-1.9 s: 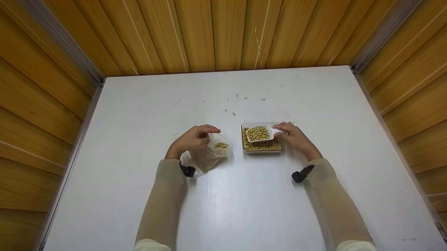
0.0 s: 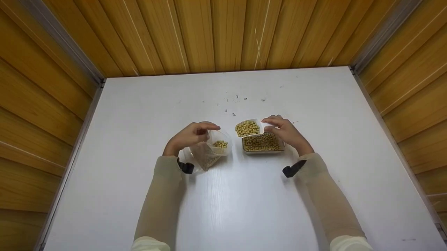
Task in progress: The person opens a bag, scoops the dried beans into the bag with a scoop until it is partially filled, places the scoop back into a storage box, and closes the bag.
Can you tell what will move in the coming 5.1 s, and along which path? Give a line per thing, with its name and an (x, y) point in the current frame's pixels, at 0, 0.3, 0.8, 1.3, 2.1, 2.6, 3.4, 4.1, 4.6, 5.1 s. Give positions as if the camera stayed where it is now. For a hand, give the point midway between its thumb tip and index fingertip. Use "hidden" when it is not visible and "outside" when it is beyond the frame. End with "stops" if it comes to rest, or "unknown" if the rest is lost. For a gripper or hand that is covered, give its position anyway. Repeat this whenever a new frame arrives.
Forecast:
white plastic scoop: (249, 128) (244, 130) (236, 133) (233, 134) stops
right hand: (266, 128) (260, 129) (252, 130) (248, 131) stops

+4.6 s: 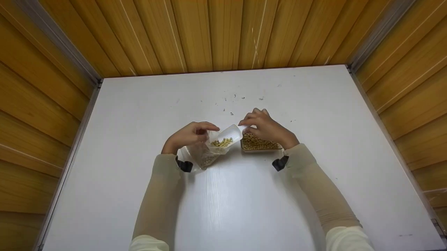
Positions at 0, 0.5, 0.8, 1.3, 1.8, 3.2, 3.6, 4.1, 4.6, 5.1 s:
white plastic scoop: (230, 135) (231, 135) (233, 133) (239, 130) (251, 126) (275, 133) (277, 134) (275, 136) stops
right hand: (244, 132) (245, 132) (247, 130) (255, 128) (267, 125) (286, 130) (287, 132) (284, 135) stops

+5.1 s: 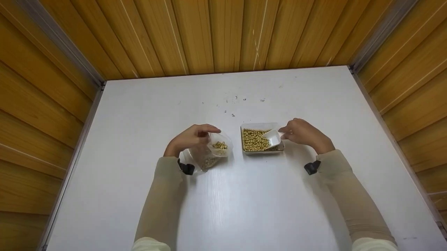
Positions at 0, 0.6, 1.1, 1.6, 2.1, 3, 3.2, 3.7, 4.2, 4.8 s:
white plastic scoop: (272, 138) (270, 139) (267, 139) (265, 139) (262, 139) (258, 139) stops
right hand: (285, 137) (283, 137) (281, 136) (279, 137) (276, 138) (272, 138) stops

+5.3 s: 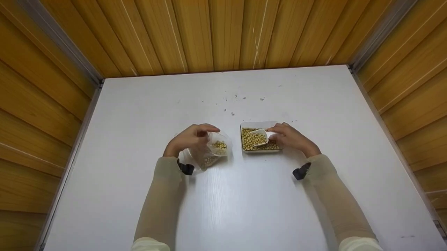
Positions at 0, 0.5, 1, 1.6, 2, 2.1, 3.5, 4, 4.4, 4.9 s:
white plastic scoop: (258, 137) (259, 137) (259, 137) (259, 136) (259, 136) (259, 136) (256, 130) (249, 129) (243, 130) (236, 134)
right hand: (272, 136) (272, 136) (273, 135) (275, 134) (276, 134) (276, 133) (273, 129) (267, 127) (259, 128) (252, 130)

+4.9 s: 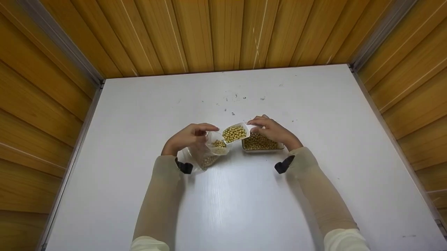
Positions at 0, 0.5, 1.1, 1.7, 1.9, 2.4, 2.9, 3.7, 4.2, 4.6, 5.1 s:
right hand: (252, 130) (248, 132) stops

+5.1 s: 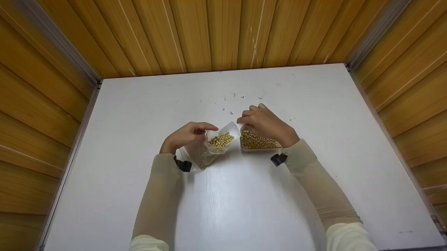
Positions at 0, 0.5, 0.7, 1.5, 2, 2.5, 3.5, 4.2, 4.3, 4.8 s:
white plastic scoop: (228, 133) (230, 131) (231, 130) (244, 122) (261, 122) (267, 126) (271, 127) (268, 129) stops
right hand: (244, 131) (245, 130) (246, 128) (261, 121) (277, 121) (282, 125) (284, 126) (281, 127) stops

